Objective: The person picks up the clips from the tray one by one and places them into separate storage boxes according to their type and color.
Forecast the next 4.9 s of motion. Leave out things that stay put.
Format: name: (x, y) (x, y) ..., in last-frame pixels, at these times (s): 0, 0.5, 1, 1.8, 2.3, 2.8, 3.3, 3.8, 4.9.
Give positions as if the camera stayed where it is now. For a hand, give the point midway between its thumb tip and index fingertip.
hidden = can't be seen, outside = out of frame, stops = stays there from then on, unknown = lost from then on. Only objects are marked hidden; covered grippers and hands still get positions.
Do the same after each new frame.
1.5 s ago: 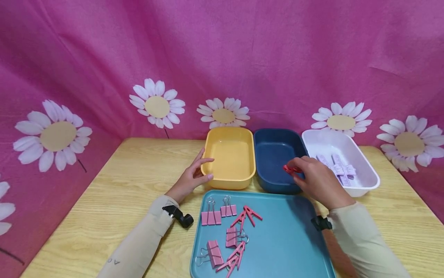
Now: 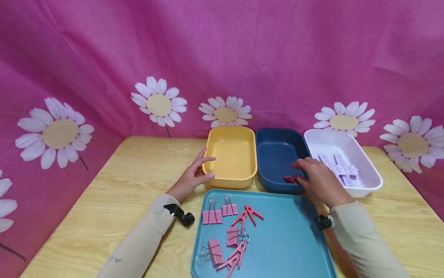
red clothespin: (253, 214) (253, 214) (253, 214) (253, 214) (251, 211) (254, 212) (254, 211) (259, 202) (277, 179)
right hand: (293, 172) (288, 172) (270, 182) (250, 211) (249, 213) (251, 213) (254, 210) (258, 202) (277, 179)

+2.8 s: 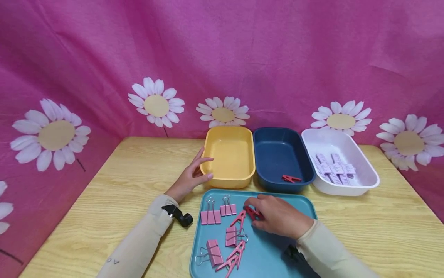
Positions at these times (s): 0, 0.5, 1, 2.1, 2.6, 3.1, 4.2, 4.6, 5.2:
red clothespin: (252, 212) (252, 211) (257, 202) (274, 178) (281, 166) (285, 164) (290, 174) stops
right hand: (249, 213) (252, 210) (256, 202) (275, 178) (283, 169) (287, 167) (291, 168) stops

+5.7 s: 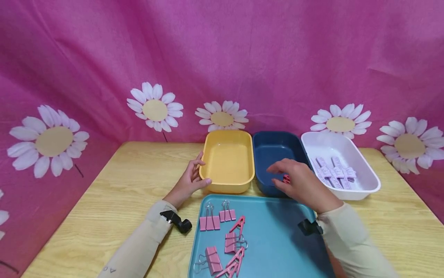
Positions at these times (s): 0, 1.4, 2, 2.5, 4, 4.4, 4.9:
red clothespin: (239, 225) (239, 225) (238, 225) (238, 225) (250, 213) (253, 205) (261, 190)
right hand: (270, 176) (238, 215) (237, 219) (238, 226) (249, 213) (250, 205) (256, 190)

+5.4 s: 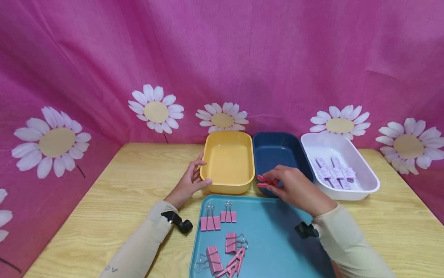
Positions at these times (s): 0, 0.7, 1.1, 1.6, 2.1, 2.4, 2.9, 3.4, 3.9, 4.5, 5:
red clothespin: (266, 182) (273, 175) (275, 175) (276, 175) (276, 175) (275, 183) stops
right hand: (265, 183) (273, 176) (275, 176) (277, 176) (277, 176) (278, 175) (278, 174) (268, 179) (259, 194) (247, 217) (243, 235)

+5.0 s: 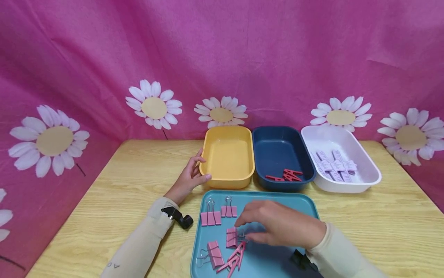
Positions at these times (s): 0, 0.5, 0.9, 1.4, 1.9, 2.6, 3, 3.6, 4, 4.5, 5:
red clothespin: (239, 253) (239, 253) (239, 253) (239, 253) (239, 250) (242, 243) (245, 238) (253, 218) (257, 201) (261, 181) (263, 167)
right hand: (242, 230) (244, 243) (242, 244) (242, 247) (245, 246) (248, 240) (251, 235) (259, 218) (263, 203) (265, 183) (267, 169)

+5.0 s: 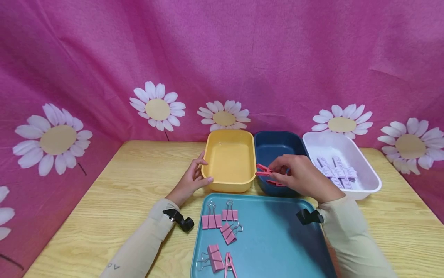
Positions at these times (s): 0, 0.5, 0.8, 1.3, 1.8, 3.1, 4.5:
red clothespin: (265, 171) (272, 168) (273, 170) (278, 167) (279, 168) (276, 177) (276, 177)
right hand: (269, 174) (277, 172) (278, 172) (282, 170) (282, 172) (281, 169) (263, 177)

